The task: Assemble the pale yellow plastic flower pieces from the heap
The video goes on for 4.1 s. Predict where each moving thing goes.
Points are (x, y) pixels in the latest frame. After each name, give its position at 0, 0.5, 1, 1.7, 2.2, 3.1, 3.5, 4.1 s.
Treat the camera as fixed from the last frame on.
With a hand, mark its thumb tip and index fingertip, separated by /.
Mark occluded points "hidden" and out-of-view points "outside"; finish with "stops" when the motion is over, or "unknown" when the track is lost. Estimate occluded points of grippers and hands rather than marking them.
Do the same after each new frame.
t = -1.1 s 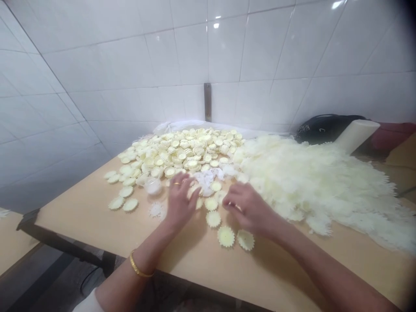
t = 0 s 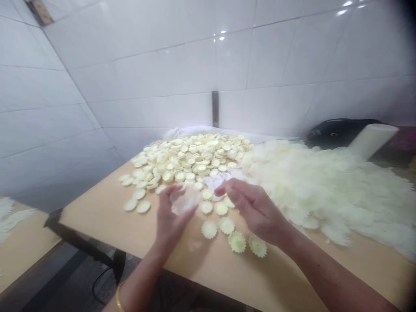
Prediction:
small clear plastic cup: (184, 203) (187, 211) (189, 218) (188, 221) (159, 200) (165, 188) stops
yellow toothed flower disc: (237, 242) (237, 242) (237, 242) (237, 242) (237, 240) (237, 237) (219, 232) (196, 225)
left hand: (194, 204)/(179, 187) (205, 224)/(191, 203) (196, 222)/(182, 202) (196, 224)/(181, 205) (172, 197)/(152, 186) (243, 258)/(247, 239) (239, 249)/(249, 240) (252, 228)/(261, 217)
right hand: (228, 190)/(220, 204) (177, 234)/(196, 242) (206, 195)/(200, 219) (204, 200)/(197, 219) (199, 233)/(207, 242) (273, 221)/(266, 224) (261, 237)/(249, 232) (263, 194)/(254, 193)

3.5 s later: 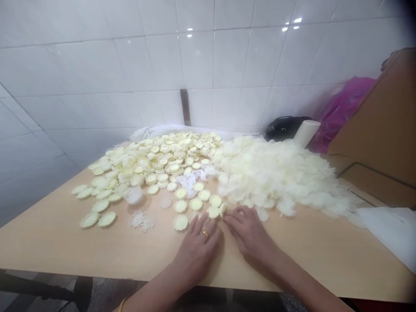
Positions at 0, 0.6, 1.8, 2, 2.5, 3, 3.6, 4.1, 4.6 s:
pale yellow layered plastic flower: hidden hidden hidden (226, 179) (235, 181) (229, 183) (231, 186) (235, 184) (237, 184)
yellow toothed flower disc: (192, 229) (170, 227) stops
left hand: (214, 241)/(222, 231) (224, 219)/(231, 208) (208, 167)/(206, 171) (233, 180)/(230, 178) (242, 183)/(236, 190) (237, 180)/(233, 190) (227, 176)/(231, 187) (232, 177)/(234, 185) (244, 183)/(241, 190)
right hand: (232, 225)/(222, 223) (231, 187)/(224, 186) (232, 190)/(225, 192) (244, 177)/(237, 177) (242, 176)/(239, 183) (238, 177)/(233, 185) (236, 179)/(232, 184) (233, 182)/(233, 184) (239, 179)/(245, 190)

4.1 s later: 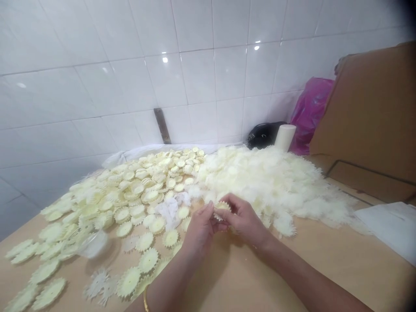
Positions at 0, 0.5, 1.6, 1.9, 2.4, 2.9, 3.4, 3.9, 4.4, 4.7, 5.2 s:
pale yellow layered plastic flower: (222, 210) (224, 209) (212, 207) (212, 210) (214, 210) stops
left hand: (217, 203)/(221, 211) (231, 209)/(230, 218) (208, 201)/(211, 209) (207, 201)/(209, 211) (210, 203)/(215, 211) (211, 204)/(218, 213) (214, 202)/(220, 210) (220, 205)/(222, 208) (213, 203)/(218, 206) (213, 201)/(220, 207) (217, 204)/(218, 206)
right hand: (219, 209)/(219, 210) (226, 202)/(235, 215) (215, 212)/(217, 203) (221, 214)/(218, 212) (223, 211)/(219, 212) (223, 211)/(222, 212) (226, 211)/(222, 216) (228, 209)/(224, 209) (226, 209)/(224, 208) (223, 208)/(219, 207) (227, 214)/(218, 216)

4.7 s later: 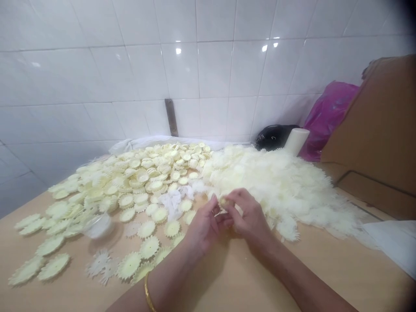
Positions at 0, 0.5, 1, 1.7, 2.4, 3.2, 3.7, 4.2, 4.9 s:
pale yellow layered plastic flower: (222, 204) (222, 207) (223, 207) (224, 199) (226, 202) (227, 207) (225, 208) (223, 204) (230, 211)
left hand: (218, 196)/(225, 203) (223, 200)/(223, 202) (221, 202)/(220, 204) (223, 203)/(220, 202) (225, 205)/(223, 206) (227, 205)/(227, 198) (228, 213)/(224, 203) (228, 206)/(224, 204) (235, 207)/(231, 212)
right hand: (228, 205)/(224, 203) (231, 211)/(222, 212) (231, 204)/(228, 200) (229, 206)/(225, 208) (233, 203)/(234, 208) (235, 205)/(237, 209) (232, 204)/(232, 211) (224, 205)/(224, 208) (240, 187)/(244, 200)

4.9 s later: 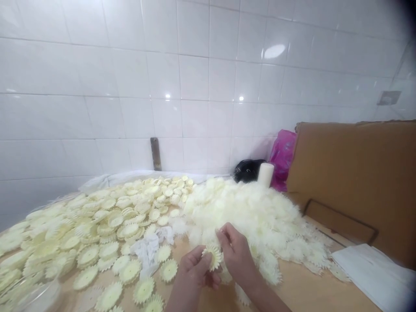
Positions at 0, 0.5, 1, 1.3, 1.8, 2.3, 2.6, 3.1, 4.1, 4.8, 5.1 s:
pale yellow layered plastic flower: (212, 257) (210, 266) (203, 259) (200, 262) (210, 260) (210, 261) (211, 257) (206, 262) (202, 263) (214, 263) (211, 260)
left hand: (216, 252)/(214, 258) (220, 260)/(217, 258) (209, 251)/(210, 265) (204, 245)/(205, 266) (215, 254)/(214, 258) (216, 254)/(219, 268) (217, 252)/(217, 266) (213, 253)/(214, 266) (208, 252)/(208, 266) (213, 256)/(208, 258) (213, 257)/(209, 258)
right hand: (220, 228)/(226, 243) (241, 214)/(239, 203) (216, 237)/(212, 242) (202, 265)/(202, 256) (212, 242)/(217, 256) (215, 240)/(222, 256) (216, 235)/(226, 254) (227, 222)/(235, 243) (221, 234)/(221, 237) (213, 244)/(219, 259) (217, 239)/(223, 257)

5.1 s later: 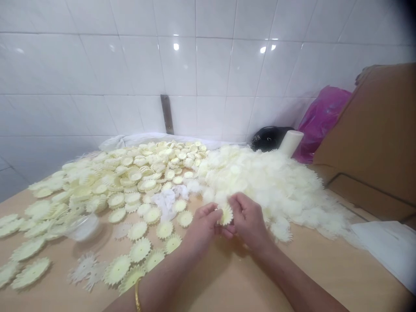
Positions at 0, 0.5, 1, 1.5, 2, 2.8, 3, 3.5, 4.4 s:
pale yellow layered plastic flower: (224, 214) (222, 218) (214, 214) (214, 218) (221, 218) (220, 220) (217, 217) (215, 222) (220, 216)
left hand: (226, 212)/(222, 212) (224, 211)/(224, 214) (222, 207)/(220, 214) (215, 200)/(219, 216) (230, 216)/(230, 218) (228, 210)/(225, 222) (222, 207)/(221, 219) (218, 203)/(218, 219) (227, 211)/(227, 220)
right hand: (232, 197)/(236, 213) (265, 183)/(261, 194) (243, 194)/(235, 195) (219, 214)/(219, 217) (225, 205)/(226, 214) (247, 188)/(248, 180) (241, 194)/(236, 193) (216, 217)/(218, 217) (226, 203)/(231, 214)

